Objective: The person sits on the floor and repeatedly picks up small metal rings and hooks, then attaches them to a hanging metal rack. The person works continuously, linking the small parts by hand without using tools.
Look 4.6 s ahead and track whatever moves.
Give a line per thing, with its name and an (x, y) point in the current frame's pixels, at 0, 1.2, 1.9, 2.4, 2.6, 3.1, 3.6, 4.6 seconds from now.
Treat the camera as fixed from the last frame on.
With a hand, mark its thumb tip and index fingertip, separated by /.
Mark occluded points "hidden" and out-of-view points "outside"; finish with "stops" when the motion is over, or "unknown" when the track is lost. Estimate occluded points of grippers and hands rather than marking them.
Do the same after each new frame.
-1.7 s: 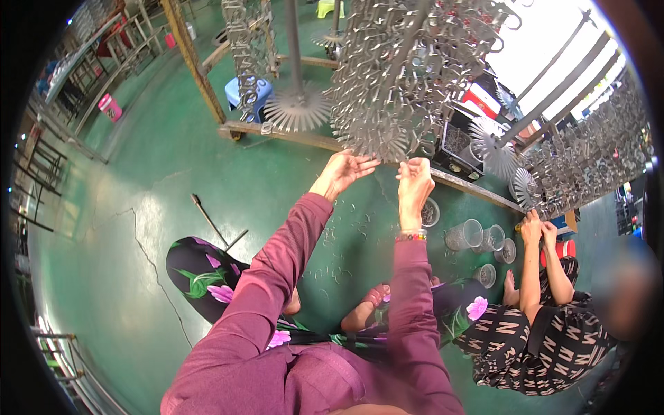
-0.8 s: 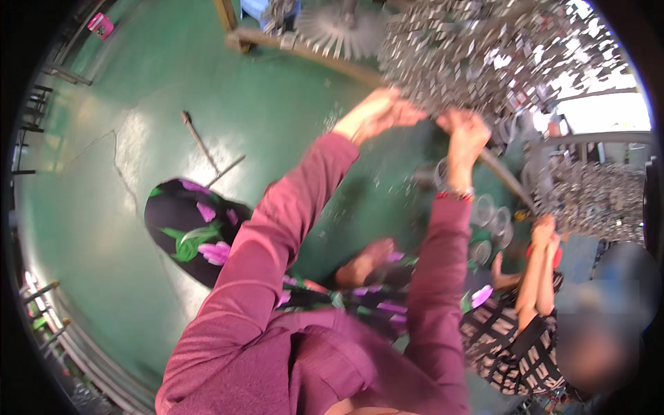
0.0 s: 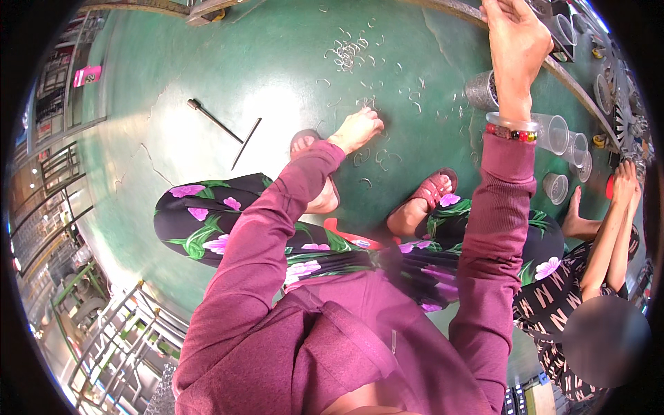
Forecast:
small curved wire hook: (380, 117) (448, 47) (475, 25) (475, 27) (474, 28) outside (446, 2) outside
left hand: (377, 133)/(380, 129) (446, 52)/(448, 52) (474, 25)/(471, 25) (476, 35)/(475, 34) (442, 25)/(450, 23) outside outside outside
right hand: outside (482, 9)/(489, 10) (483, 21)/(490, 14) (482, 24)/(486, 23) (479, 12)/(483, 17) outside outside outside

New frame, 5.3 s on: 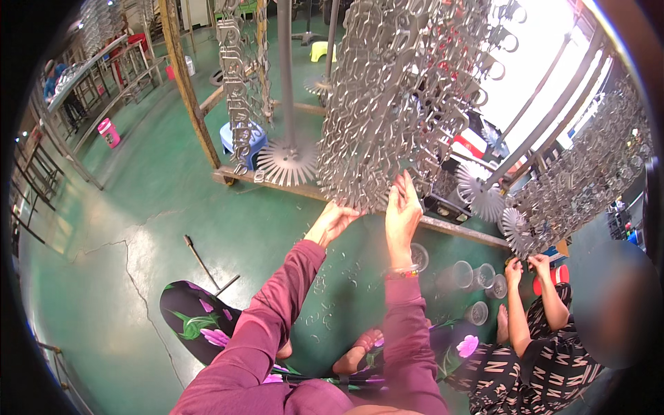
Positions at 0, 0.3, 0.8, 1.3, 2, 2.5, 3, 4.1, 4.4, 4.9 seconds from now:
hanging rack loaded with metal parts: (394, 99) (405, 82) (410, 70) (385, 129) (391, 110) (409, 74) (407, 87) (392, 99) (393, 94) (410, 67)
chain of linked metal buckles: hidden hidden hidden hidden (426, 149) (427, 138) (436, 146) (406, 128) (410, 131) (421, 144)
left hand: (356, 214)/(357, 191) (356, 215)/(358, 195) (357, 213)/(355, 194) (355, 211)/(356, 192) (340, 203)/(350, 184) (342, 204)/(354, 185) (334, 195)/(337, 179) (333, 198)/(340, 189) stops
right hand: (394, 189)/(407, 170) (401, 163)/(409, 152) (423, 133)/(431, 122) (418, 189)/(428, 172) (402, 208)/(411, 204) (400, 202)/(410, 206) (419, 219)/(424, 216) (372, 175)/(384, 167) (375, 174)/(379, 174) (373, 233)/(362, 228)

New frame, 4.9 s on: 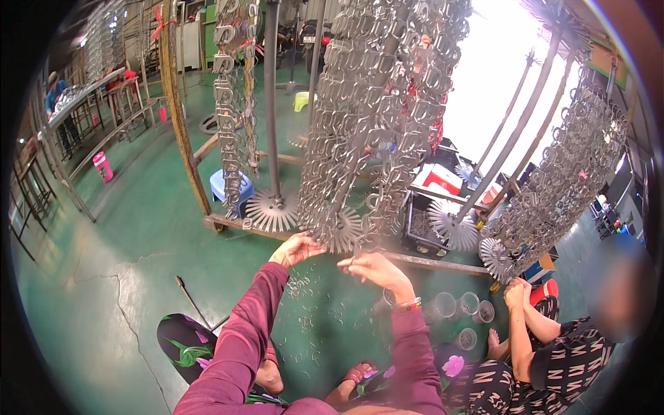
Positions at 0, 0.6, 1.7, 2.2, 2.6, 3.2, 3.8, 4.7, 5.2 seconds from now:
hanging rack loaded with metal parts: (373, 119) (363, 131) (384, 103) stops
chain of linked metal buckles: (389, 187) (403, 189) (404, 180) (414, 177) (404, 177) (405, 179) (402, 178) (387, 170) (394, 155)
left hand: (315, 242)/(320, 233) (315, 240)/(313, 238) (393, 200)/(388, 181) (396, 198)/(393, 193) (392, 206)/(389, 202) (393, 214)/(389, 201) (386, 221)/(380, 207) (355, 204)/(353, 200) (363, 200)/(358, 193)
right hand: (350, 270)/(340, 266) (393, 269)/(386, 261) (390, 259)/(385, 249) (416, 207)/(424, 205) (407, 202)/(413, 197) (410, 208)/(413, 203) (403, 214)/(404, 209) (415, 208)/(419, 202) (409, 229)/(416, 225)

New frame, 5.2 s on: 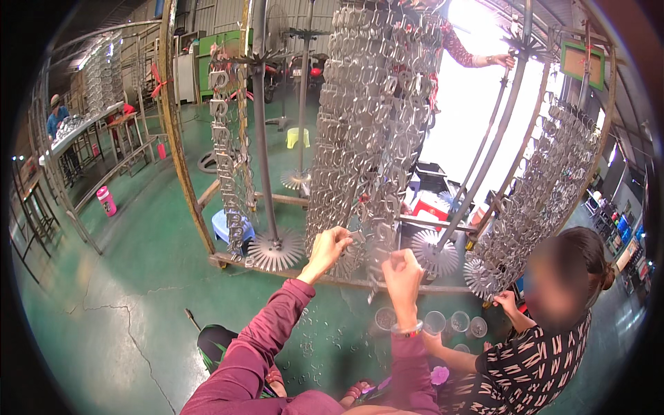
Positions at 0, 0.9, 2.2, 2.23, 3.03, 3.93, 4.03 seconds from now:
chain of linked metal buckles: (373, 202) (356, 221) (360, 230) (359, 231) (360, 213) stops
left hand: (351, 241)/(347, 235) (342, 248)/(346, 241) (350, 293)/(347, 280) (350, 292)/(346, 279) (346, 276)/(343, 271) (338, 286)/(336, 286) (336, 291)/(335, 293)
right hand: (388, 262)/(394, 259) (364, 255)/(370, 250) (367, 233)/(372, 229) (367, 233)/(371, 229) (361, 233)/(366, 228) (378, 244)/(388, 233) (379, 243)/(389, 232)

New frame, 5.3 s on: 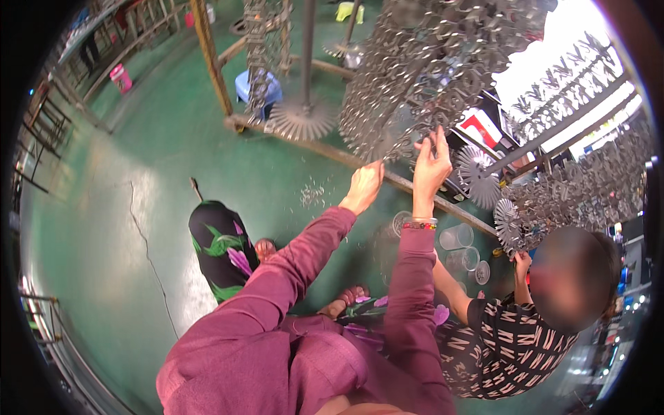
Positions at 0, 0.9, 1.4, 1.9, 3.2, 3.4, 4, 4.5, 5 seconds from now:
small curved wire hook: hidden hidden hidden hidden hidden (316, 231) (357, 191) (388, 175) (388, 176)
chain of linked metal buckles: (415, 114) (424, 129) (421, 139) hidden (399, 140) (401, 139) (423, 133) stops
left hand: (382, 168)/(378, 171) (364, 187)/(364, 180) (290, 186)/(290, 185) (312, 260)/(314, 258) (306, 238)/(308, 234) (310, 237)/(314, 234) (354, 194)/(357, 195) (383, 170)/(387, 171) (385, 177)/(390, 179)
right hand: (426, 142)/(437, 128) (388, 159)/(391, 159) (388, 153)/(394, 152) (402, 150)/(403, 150) (389, 151)/(395, 151) (387, 151)/(394, 150) (393, 161)/(398, 159) (394, 167)/(397, 165) (389, 171)/(391, 173)

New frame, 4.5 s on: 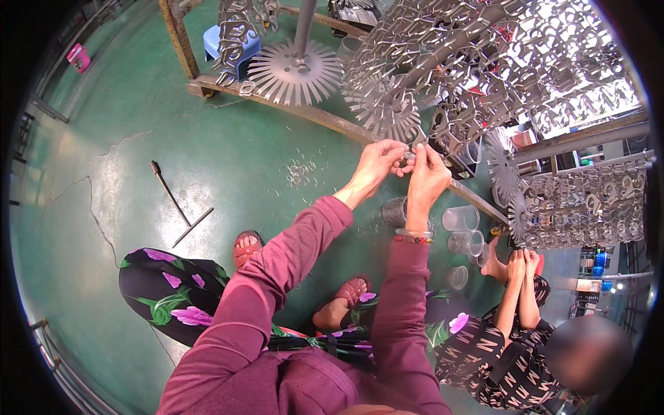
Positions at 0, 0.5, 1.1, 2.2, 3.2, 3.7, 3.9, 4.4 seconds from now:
hanging rack loaded with metal parts: (456, 62) (456, 62) (475, 47) (484, 46) (470, 47) (471, 34) (452, 40) (451, 54)
small curved wire hook: (408, 154) (408, 155) (405, 142) (393, 138) (389, 139) (386, 139) hidden hidden
chain of linked metal buckles: (467, 109) (466, 109) (474, 97) (468, 95) (455, 95) (443, 86) hidden hidden
chain of linked metal buckles: hidden hidden hidden hidden hidden (506, 107) (506, 107) (482, 121)
left hand: (403, 148)/(406, 148) (404, 155)/(407, 158) (377, 132)/(380, 128) (383, 134)/(384, 136) (378, 135)/(379, 138) (377, 133)/(375, 124) (369, 129)/(363, 108) (370, 130)/(370, 111)
right hand: (419, 146)/(420, 143) (414, 151)/(414, 152) (412, 133)/(417, 141) (402, 134)/(410, 134) (401, 133)/(404, 141) (397, 131)/(397, 135) (385, 174)/(382, 172) (415, 154)/(428, 153)

